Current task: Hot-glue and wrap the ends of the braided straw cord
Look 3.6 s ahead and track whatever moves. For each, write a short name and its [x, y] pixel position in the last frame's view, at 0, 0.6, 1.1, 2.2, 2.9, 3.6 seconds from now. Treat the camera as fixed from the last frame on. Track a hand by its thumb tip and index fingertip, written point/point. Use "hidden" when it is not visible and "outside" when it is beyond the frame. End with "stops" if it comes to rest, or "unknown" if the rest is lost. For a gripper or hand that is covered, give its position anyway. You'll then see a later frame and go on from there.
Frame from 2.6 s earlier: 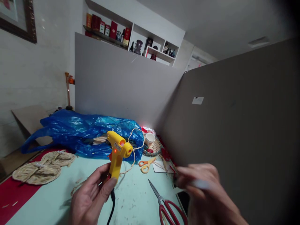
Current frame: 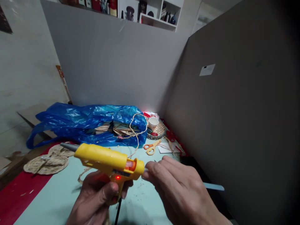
yellow hot glue gun: [115, 166] [114, 163] [119, 168] [123, 157] [141, 165] [146, 147]
translucent glue stick: [206, 186] [206, 189] [217, 179] [146, 162] [190, 202] [175, 157]
left hand: [121, 178]/[120, 170] [122, 177]/[119, 170] [121, 181]/[122, 177] [125, 167]/[130, 163] [142, 179]/[151, 172] [85, 194]/[85, 182]
right hand: [148, 174]/[147, 182] [152, 174]/[145, 177] [164, 179]/[160, 199] [149, 164]/[146, 170] [142, 179]/[137, 176] [148, 146]/[139, 151]

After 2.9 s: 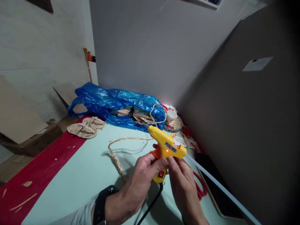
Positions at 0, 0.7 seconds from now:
yellow hot glue gun: [166, 146] [172, 133]
translucent glue stick: [218, 184] [204, 146]
left hand: [172, 156]/[176, 154] [112, 159]/[111, 151]
right hand: [166, 157]/[159, 156] [174, 132]/[164, 135]

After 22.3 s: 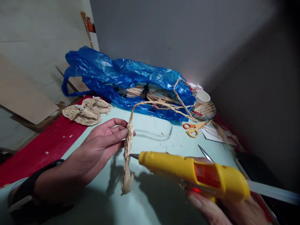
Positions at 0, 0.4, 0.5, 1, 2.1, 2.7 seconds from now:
yellow hot glue gun: hidden [194, 179] [194, 179] [198, 146] [252, 172] [252, 172]
translucent glue stick: hidden [273, 195] [273, 196] [278, 137] hidden hidden
braided straw cord: [130, 130] [131, 129] [131, 129] [126, 122] hidden [203, 152]
left hand: [133, 129]/[129, 126] [134, 126]/[131, 124] [133, 127]/[131, 124] [127, 122]/[124, 118] unknown

